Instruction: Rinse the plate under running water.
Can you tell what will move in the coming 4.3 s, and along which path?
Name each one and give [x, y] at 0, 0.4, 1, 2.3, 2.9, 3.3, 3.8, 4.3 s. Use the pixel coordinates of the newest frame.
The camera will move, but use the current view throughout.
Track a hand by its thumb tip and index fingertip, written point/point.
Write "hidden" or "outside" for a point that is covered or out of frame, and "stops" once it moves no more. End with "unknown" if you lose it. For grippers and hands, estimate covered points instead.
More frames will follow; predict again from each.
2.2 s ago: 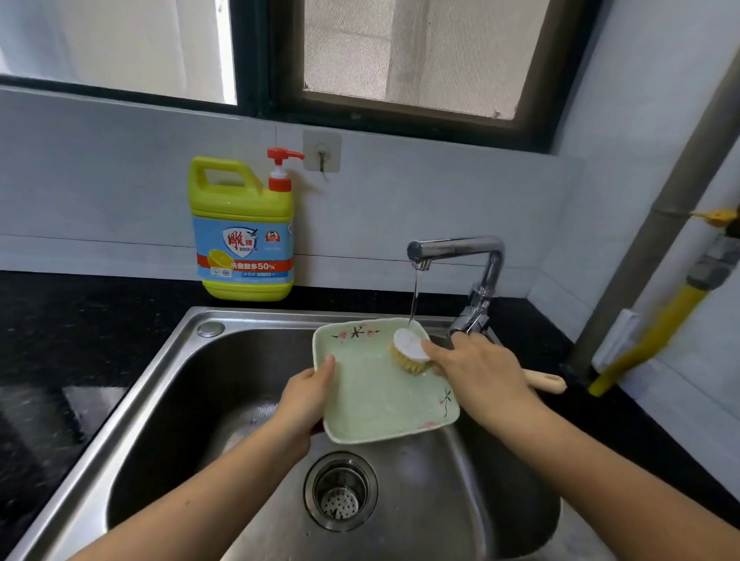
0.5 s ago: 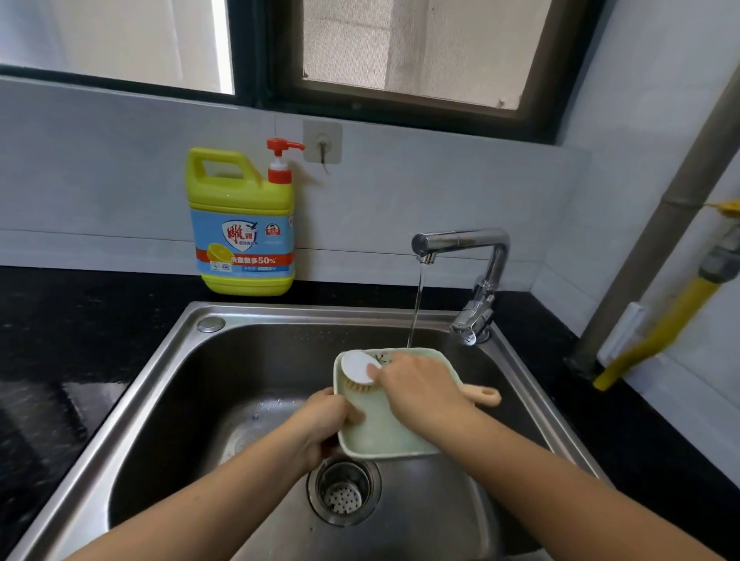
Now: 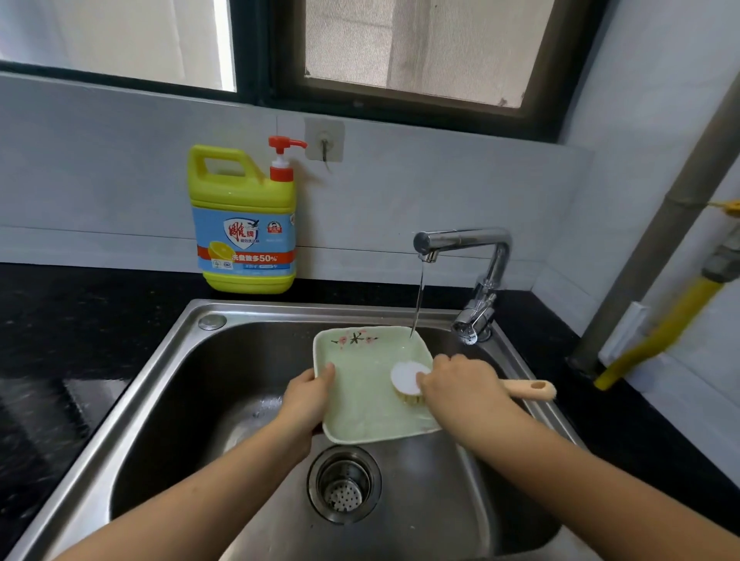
light green square plate: [377, 385] [368, 374] [367, 388] [377, 394] [376, 380] [369, 384] [353, 383] [373, 394]
dish brush with wooden handle: [465, 385] [404, 418] [448, 360] [457, 366] [406, 382] [404, 379] [453, 403] [468, 409]
left hand: [331, 361]/[340, 368] [317, 350]/[331, 362] [319, 363]/[328, 365] [329, 393]/[340, 378] [322, 358]/[342, 374] [334, 374]/[344, 381] [310, 392]/[319, 370] [325, 405]/[332, 400]
right hand: [433, 376]/[422, 366] [365, 411]/[346, 397] [422, 362]/[417, 357] [430, 366]/[408, 351] [365, 382]/[345, 368] [376, 374]/[355, 361] [411, 401]/[393, 388] [423, 388]/[427, 396]

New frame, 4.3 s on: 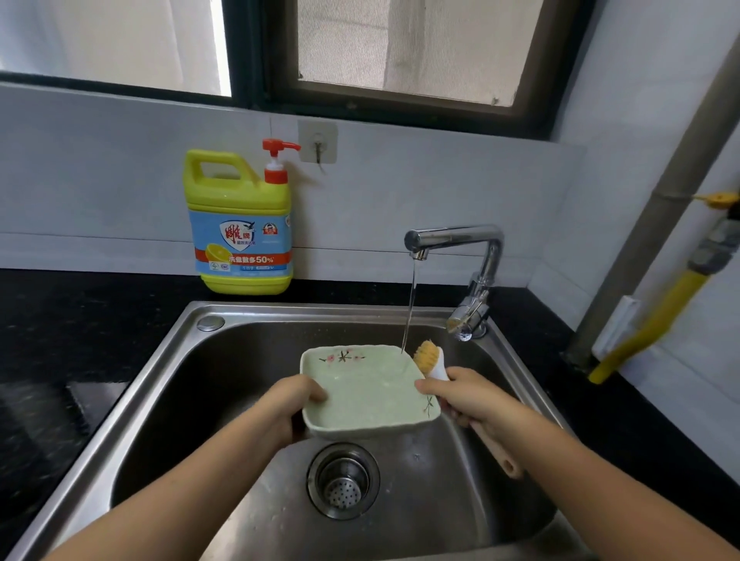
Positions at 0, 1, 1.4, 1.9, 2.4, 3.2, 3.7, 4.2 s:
light green square plate: [369, 391] [382, 341] [385, 351] [369, 371] [367, 373] [370, 363] [381, 387] [365, 385]
dish brush with wooden handle: [462, 405] [463, 363] [465, 363] [452, 394] [441, 400] [451, 382] [459, 397] [436, 395]
left hand: [322, 403]/[329, 397] [376, 383]/[378, 394] [355, 369]/[354, 373] [320, 368]/[329, 367] [321, 369]/[323, 370] [331, 341]/[339, 348] [336, 395]/[341, 394] [332, 377]/[333, 362]
right hand: [418, 384]/[422, 392] [428, 345]/[434, 331] [428, 349]/[434, 331] [408, 377]/[406, 377] [407, 383]/[407, 383] [410, 361]/[409, 346] [430, 389]/[426, 385] [417, 389]/[406, 371]

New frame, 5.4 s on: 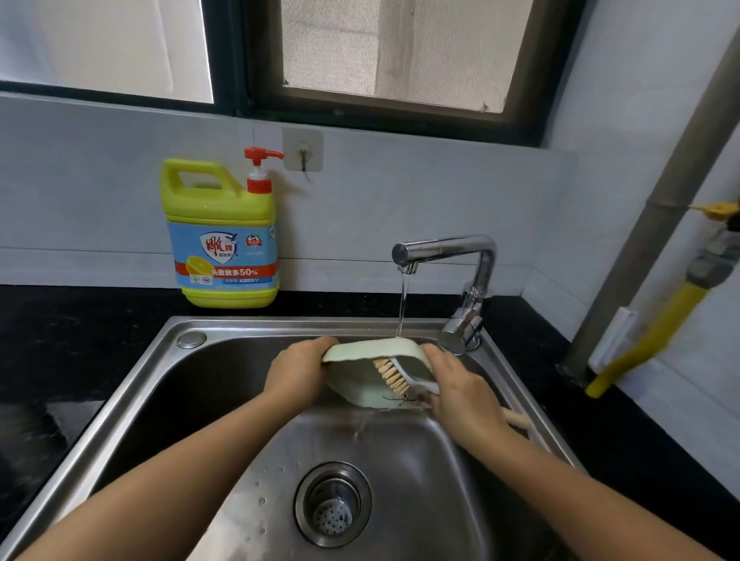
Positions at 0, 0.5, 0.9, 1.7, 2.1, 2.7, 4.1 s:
light green square plate: [375, 372] [376, 380] [379, 386] [366, 377] [320, 404] [270, 391] [299, 360]
dish brush with wooden handle: [445, 397] [451, 391] [434, 386] [445, 385] [433, 409] [460, 373] [447, 345]
left hand: [327, 354]/[343, 349] [344, 351]/[348, 333] [376, 346]/[388, 317] [324, 381]/[331, 373] [271, 400]/[285, 397] [228, 368]/[239, 360] [261, 353]/[272, 305]
right hand: [425, 383]/[420, 335] [429, 388]/[419, 350] [432, 388]/[421, 364] [410, 364]/[410, 371] [405, 378]/[400, 381] [421, 361]/[413, 355] [439, 348]/[429, 345]

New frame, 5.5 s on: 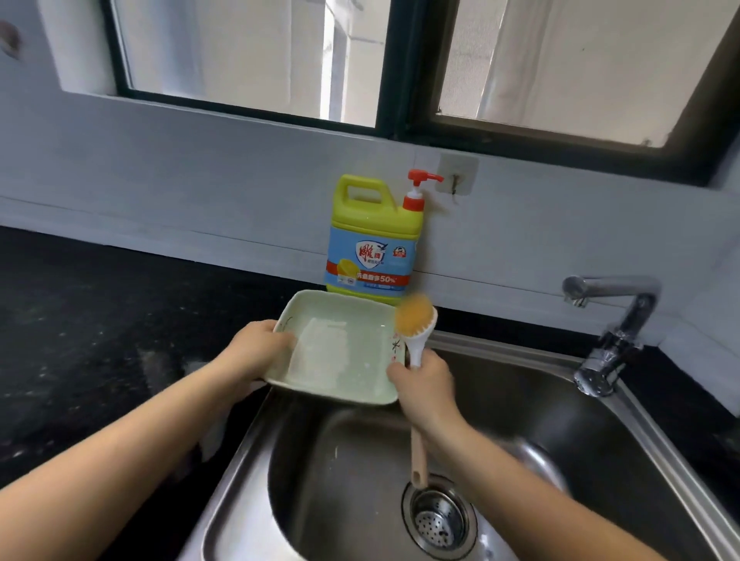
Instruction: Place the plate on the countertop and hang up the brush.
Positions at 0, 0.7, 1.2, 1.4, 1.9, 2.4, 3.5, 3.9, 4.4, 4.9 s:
light green square plate: [339, 348] [232, 331] stops
dish brush with wooden handle: [416, 384] [308, 353] [327, 359] [357, 376] [456, 386] [470, 398] [453, 294] [450, 256] [446, 250] [441, 247]
left hand: [289, 342]/[301, 345] [189, 309]/[201, 314] [203, 286]/[191, 275] [245, 291]/[243, 294] [381, 356]/[389, 337] [397, 371]/[403, 360] [447, 348]/[444, 321] [446, 304]/[435, 275] [439, 297]/[431, 272] [428, 307]/[419, 278]
right hand: [398, 366]/[393, 366] [283, 343]/[287, 337] [286, 335]/[299, 340] [323, 351]/[327, 357] [447, 411]/[444, 404] [454, 399]/[451, 397] [454, 259]/[463, 248] [449, 223]/[458, 212] [446, 218]/[455, 209] [443, 235]/[452, 237]

